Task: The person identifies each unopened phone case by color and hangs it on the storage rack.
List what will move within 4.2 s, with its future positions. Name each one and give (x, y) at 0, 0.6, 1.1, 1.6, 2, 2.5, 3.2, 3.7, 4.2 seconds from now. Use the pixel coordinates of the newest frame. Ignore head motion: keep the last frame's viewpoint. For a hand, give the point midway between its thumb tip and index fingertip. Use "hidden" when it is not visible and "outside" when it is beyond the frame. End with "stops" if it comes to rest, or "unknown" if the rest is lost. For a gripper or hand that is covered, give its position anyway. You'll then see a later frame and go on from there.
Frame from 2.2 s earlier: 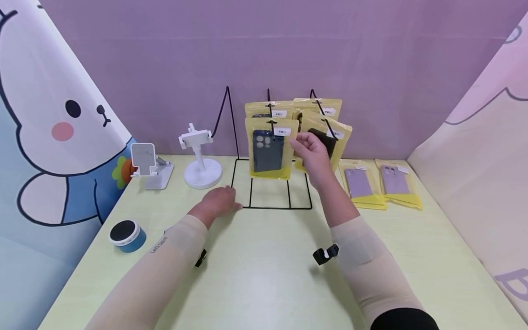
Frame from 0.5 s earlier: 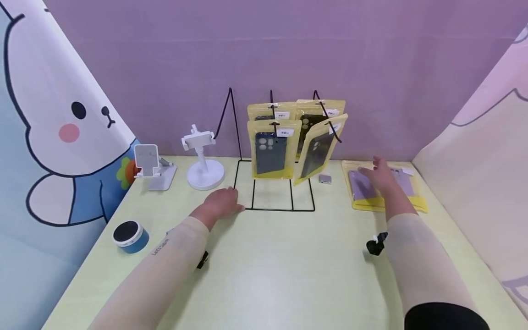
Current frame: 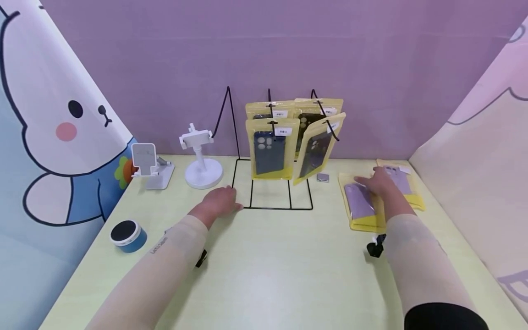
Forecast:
purple phone case in yellow pouch: (361, 201) (363, 209) (359, 214) (343, 223) (317, 216) (300, 205) (264, 175) (240, 162) (224, 167)
right hand: (364, 172) (362, 185) (360, 183) (344, 184) (327, 183) (307, 180) (284, 162) (256, 149) (236, 145)

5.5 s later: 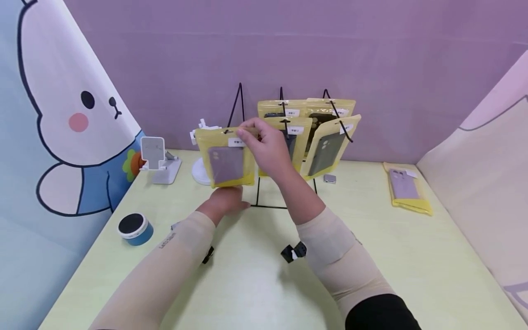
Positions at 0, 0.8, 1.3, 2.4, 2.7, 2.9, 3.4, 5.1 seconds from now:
purple phone case in yellow pouch: (226, 159) (232, 142) (234, 138) (235, 121) (234, 131) (232, 128) (238, 130) (238, 130)
right hand: (236, 131) (242, 115) (245, 107) (246, 100) (246, 100) (247, 99) (248, 124) unknown

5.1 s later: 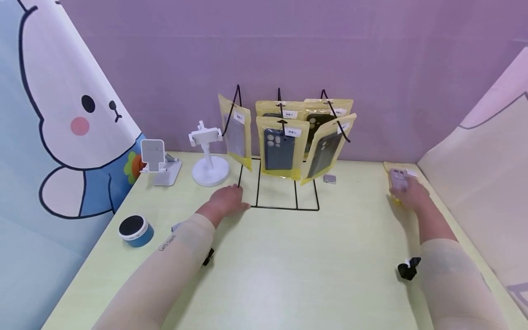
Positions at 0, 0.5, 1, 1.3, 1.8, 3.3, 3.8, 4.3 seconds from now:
purple phone case in yellow pouch: hidden hidden (406, 242) (394, 243) (368, 242) (238, 186) (231, 176) (236, 165)

